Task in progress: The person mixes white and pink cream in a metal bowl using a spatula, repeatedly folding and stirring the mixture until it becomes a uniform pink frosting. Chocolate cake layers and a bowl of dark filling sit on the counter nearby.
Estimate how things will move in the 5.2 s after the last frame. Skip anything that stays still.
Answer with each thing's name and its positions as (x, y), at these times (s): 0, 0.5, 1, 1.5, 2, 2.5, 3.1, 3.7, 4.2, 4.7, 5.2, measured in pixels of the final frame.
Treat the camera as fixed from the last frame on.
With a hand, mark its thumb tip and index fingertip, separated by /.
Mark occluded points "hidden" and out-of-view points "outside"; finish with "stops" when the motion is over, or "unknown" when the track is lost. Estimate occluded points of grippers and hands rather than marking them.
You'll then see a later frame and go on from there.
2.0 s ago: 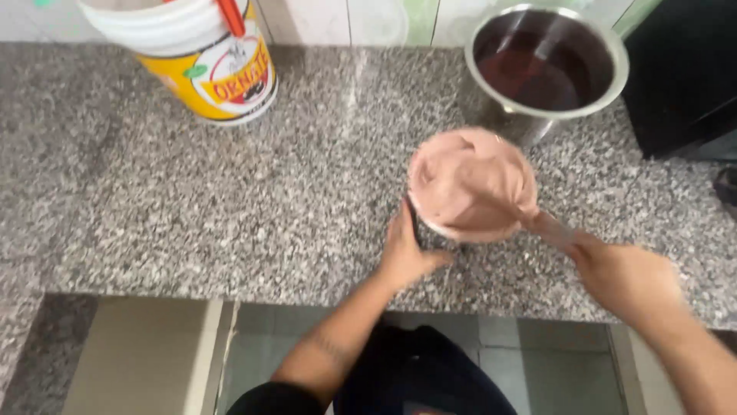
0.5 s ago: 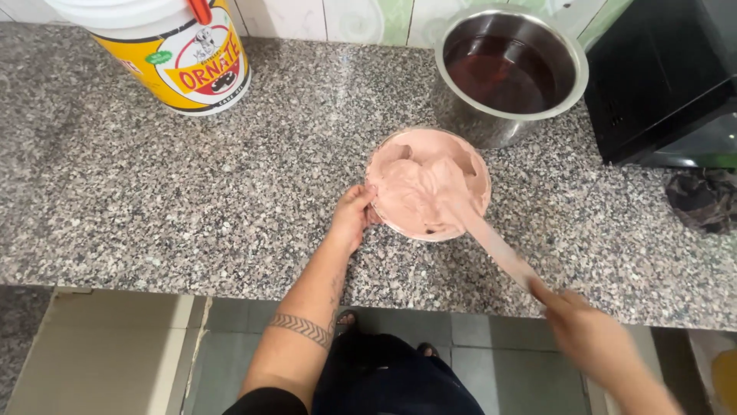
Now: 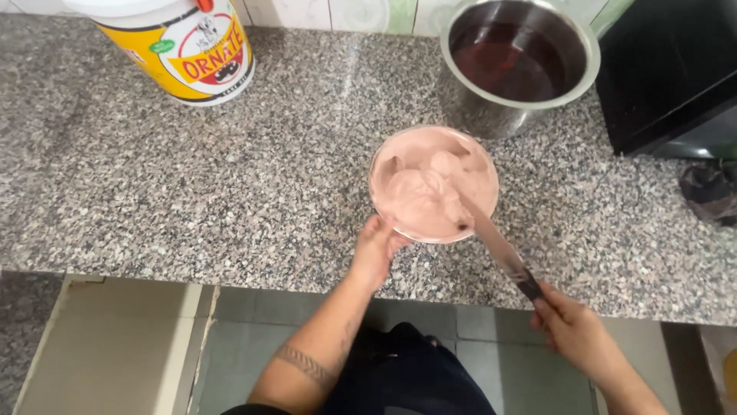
metal bowl of pink frosting: (434, 184) (433, 196) (436, 191) (436, 191) (436, 191) (436, 191) (436, 191) (436, 191) (436, 191) (429, 190) (436, 223)
long metal spatula with black handle: (504, 254) (497, 262) (552, 305) (519, 303) (497, 304) (485, 328) (596, 282) (486, 197) (521, 214) (608, 202) (540, 211)
left hand: (387, 214)/(395, 215) (378, 243)/(439, 252) (355, 244)/(410, 251) (369, 242)/(396, 247) (365, 242)/(391, 246) (340, 239)/(369, 239) (338, 248)/(348, 242) (339, 235)/(346, 229) (336, 231)/(343, 223) (325, 180)/(375, 202) (348, 259)/(405, 278)
right hand: (539, 303)/(536, 283) (511, 310)/(502, 294) (592, 369)/(581, 333) (539, 330)/(533, 338) (541, 338)/(547, 328) (532, 363)/(536, 340) (647, 340)/(634, 326) (529, 209)/(515, 186) (577, 209)/(557, 198) (653, 235)/(646, 214) (566, 240)/(561, 213)

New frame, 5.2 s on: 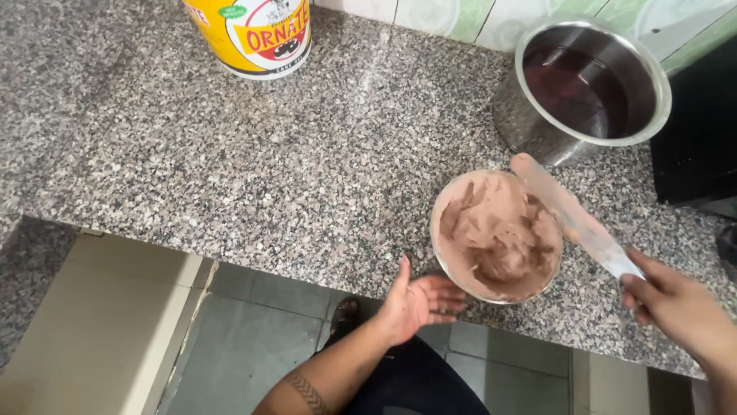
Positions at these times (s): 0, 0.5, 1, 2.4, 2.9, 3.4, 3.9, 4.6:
metal bowl of pink frosting: (496, 236) (494, 232) (482, 227) (475, 216) (495, 228) (501, 215) (497, 216) (497, 238)
long metal spatula with black handle: (599, 244) (593, 243) (565, 299) (599, 236) (528, 312) (589, 232) (619, 219) (572, 290)
left hand: (398, 256)/(455, 286) (435, 230)/(442, 232) (437, 241)/(435, 234) (440, 227)/(439, 221) (448, 273)/(456, 270) (422, 206)/(437, 217) (463, 211)/(465, 204) (451, 275)/(460, 276)
right hand: (624, 279)/(620, 251) (673, 293)/(656, 267) (611, 322)/(593, 297) (651, 272)/(618, 242) (547, 337)/(535, 330) (630, 289)/(617, 260) (736, 292)/(665, 237) (596, 328)/(576, 321)

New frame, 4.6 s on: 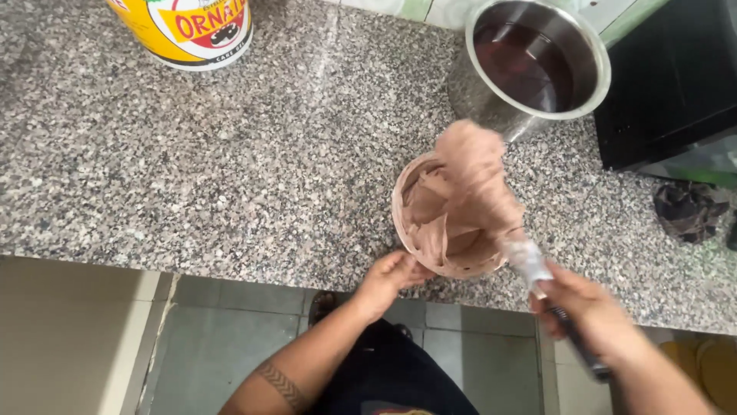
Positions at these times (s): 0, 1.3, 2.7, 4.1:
metal bowl of pink frosting: (451, 214) (438, 194) (456, 211) (454, 223)
long metal spatula with black handle: (524, 256) (551, 179) (531, 231) (509, 254)
left hand: (411, 257)/(419, 257) (416, 185)/(422, 179) (401, 203)/(401, 201) (419, 279)/(426, 267)
right hand: (548, 289)/(530, 285) (637, 212)/(586, 175) (607, 264)/(561, 235) (570, 287)/(537, 255)

